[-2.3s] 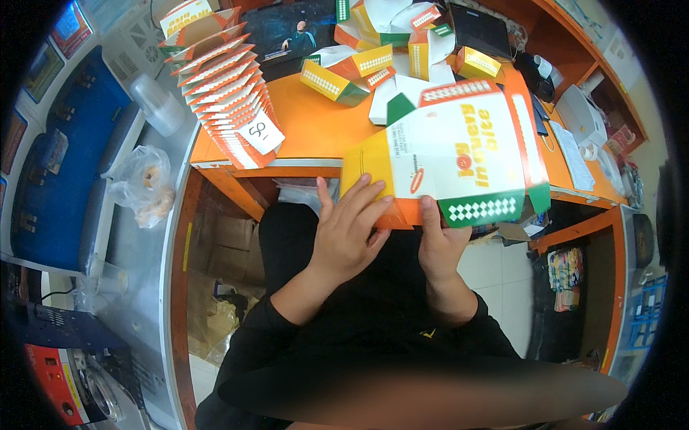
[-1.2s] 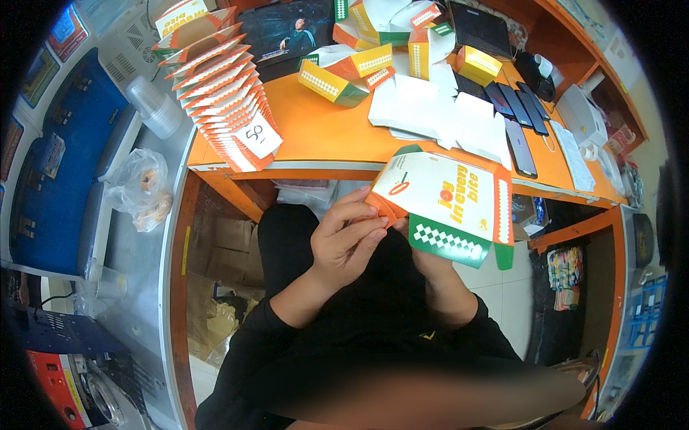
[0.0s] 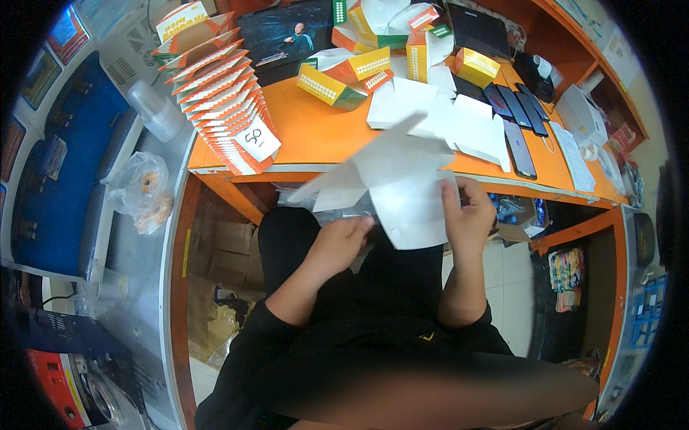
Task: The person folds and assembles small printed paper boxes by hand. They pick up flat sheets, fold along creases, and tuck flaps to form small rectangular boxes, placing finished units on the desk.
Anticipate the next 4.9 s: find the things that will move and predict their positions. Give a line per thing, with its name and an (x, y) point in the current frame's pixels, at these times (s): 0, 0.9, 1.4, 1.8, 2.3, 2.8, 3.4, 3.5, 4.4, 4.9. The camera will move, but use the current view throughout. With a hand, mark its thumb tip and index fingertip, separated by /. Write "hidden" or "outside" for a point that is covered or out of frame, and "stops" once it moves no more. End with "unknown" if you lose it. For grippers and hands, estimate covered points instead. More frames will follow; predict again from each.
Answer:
printed paper burger box: (388, 183) (344, 205) (329, 239) (325, 235) (355, 225) (364, 241) (354, 233) (358, 240) (387, 241) (389, 239)
left hand: (369, 218)/(371, 225) (343, 211)/(349, 188) (366, 230)/(349, 195) (381, 237)/(385, 212) (392, 252)/(394, 239) (333, 208)/(346, 205) (365, 231)/(366, 212) (365, 233)/(368, 214) (373, 226)/(367, 221) (374, 230)/(369, 223)
right hand: (441, 188)/(445, 183) (378, 240)/(381, 234) (381, 235)/(389, 226) (387, 229)/(385, 221) (370, 234)/(366, 214) (375, 233)/(378, 225) (367, 242)/(379, 226) (371, 237)/(381, 214) (415, 215)/(406, 202) (385, 228)/(388, 227)

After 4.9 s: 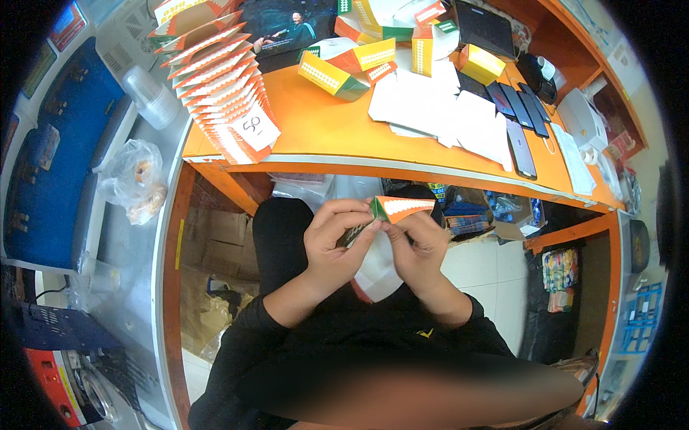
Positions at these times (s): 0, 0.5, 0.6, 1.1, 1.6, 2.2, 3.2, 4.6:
printed paper burger box: (388, 234) (395, 238) (395, 238) (347, 251) (414, 215) (375, 201) (398, 7) (398, 7)
printed paper burger box: (439, 112) (439, 112) (439, 112) (439, 112) (439, 112) (439, 112) (443, 110) (368, 200)
left hand: (373, 225)/(370, 218) (378, 238)/(376, 228) (379, 238)/(377, 220) (334, 212)/(324, 194) (319, 294)/(335, 168) (350, 256)/(354, 182) (325, 234)/(341, 195) (365, 230)/(358, 214)
right hand: (385, 223)/(388, 223) (384, 226)/(386, 222) (386, 229)/(386, 220) (417, 239)/(408, 205) (505, 209)/(485, 170) (399, 187)/(397, 176) (405, 123)/(402, 115) (388, 200)/(388, 191)

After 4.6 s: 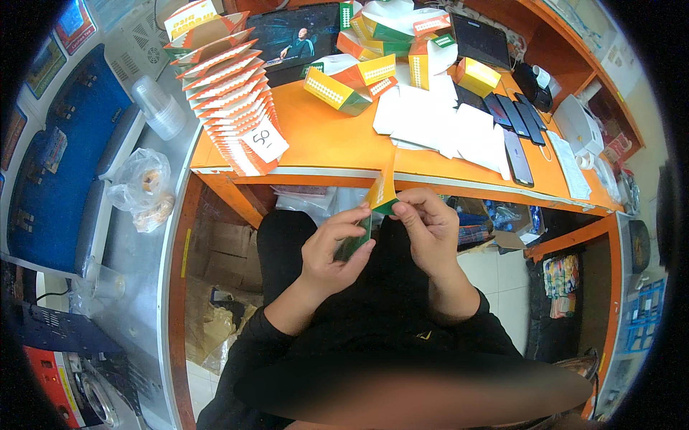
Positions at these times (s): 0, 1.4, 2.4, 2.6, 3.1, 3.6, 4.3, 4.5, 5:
printed paper burger box: (371, 210) (378, 228) (357, 217) (353, 217) (364, 177) (468, 194) (431, 254) (439, 252) (408, 197)
left hand: (370, 238)/(363, 223) (319, 211)/(308, 193) (365, 239)/(365, 223) (365, 237)/(363, 218) (297, 220)/(309, 193) (377, 238)/(330, 194) (371, 233)/(370, 226) (372, 235)/(371, 229) (372, 232)/(355, 196)
right hand: (391, 209)/(391, 201) (413, 202)/(424, 205) (372, 241)/(381, 233) (366, 247)/(375, 236) (354, 300)/(355, 262) (407, 232)/(402, 211) (414, 226)/(409, 211) (416, 229)/(410, 214) (376, 240)/(369, 230)

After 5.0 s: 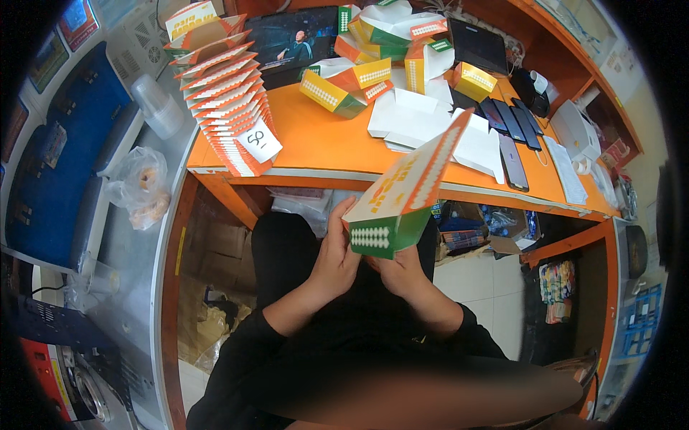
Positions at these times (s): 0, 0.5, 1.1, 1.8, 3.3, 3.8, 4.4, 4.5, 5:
printed paper burger box: (401, 199) (375, 208) (316, 231) (311, 229) (344, 244) (336, 240) (374, 247) (383, 235) (376, 243)
left hand: (364, 234)/(348, 198) (376, 254)/(375, 249) (345, 231)/(338, 205) (350, 238)/(345, 209) (355, 237)/(354, 224) (376, 255)/(375, 232) (357, 232)/(355, 225) (369, 242)/(368, 232) (365, 236)/(359, 230)
right hand: (368, 241)/(361, 231) (419, 203)/(421, 190) (372, 240)/(378, 229) (358, 245)/(358, 230) (359, 246)/(367, 239) (365, 237)/(367, 216) (404, 213)/(400, 207) (404, 221)/(390, 213) (373, 233)/(373, 231)

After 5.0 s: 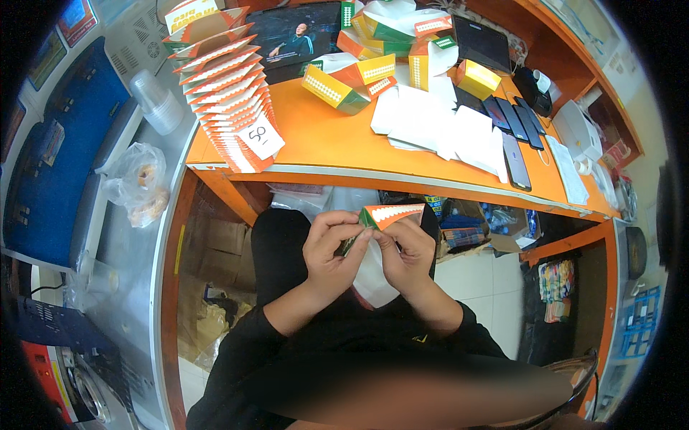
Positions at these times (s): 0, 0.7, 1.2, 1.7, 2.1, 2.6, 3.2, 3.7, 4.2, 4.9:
printed paper burger box: (379, 242) (374, 236) (355, 274) (399, 214) (359, 229) (423, 25) (425, 41) stops
printed paper burger box: (439, 127) (439, 127) (439, 127) (439, 127) (439, 127) (439, 127) (441, 122) (437, 106) (391, 193) (384, 211)
left hand: (368, 235)/(363, 229) (361, 232)/(353, 212) (344, 246)/(352, 231) (336, 276)/(316, 174) (346, 274)/(351, 191) (331, 251)/(358, 210) (315, 243)/(343, 209) (331, 237)/(343, 196) (372, 235)/(367, 200) (353, 227)/(345, 233)
right hand: (377, 232)/(377, 230) (380, 247)/(365, 234) (389, 250)/(381, 245) (483, 209)/(470, 178) (376, 216)/(387, 183) (451, 35)/outside (402, 135)/(400, 131) (421, 114)/(413, 104) (372, 220)/(377, 204) (372, 237)/(375, 228)

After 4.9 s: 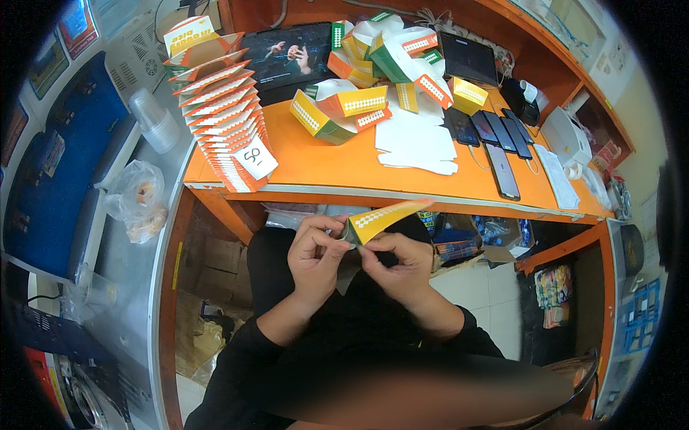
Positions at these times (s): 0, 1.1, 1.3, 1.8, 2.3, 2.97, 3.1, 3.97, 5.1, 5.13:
printed paper burger box: (371, 226) (358, 246) (371, 227) (343, 230) (333, 225) (333, 225) (334, 225) (415, 198) (423, 271) (426, 268)
left hand: (344, 243)/(337, 249) (314, 239)/(314, 212) (311, 224)/(302, 213) (330, 235)/(327, 224) (348, 250)/(349, 239) (347, 252)/(348, 239) (350, 252)/(351, 237) (328, 239)/(337, 219) (359, 260)/(355, 255) (360, 260)/(357, 254)
right hand: (363, 252)/(365, 243) (402, 213)/(406, 210) (401, 216)/(407, 214) (358, 252)/(362, 242) (357, 256)/(360, 245) (362, 257)/(360, 246) (363, 258)/(359, 245) (414, 262)/(416, 226) (370, 257)/(379, 225) (370, 257)/(379, 225)

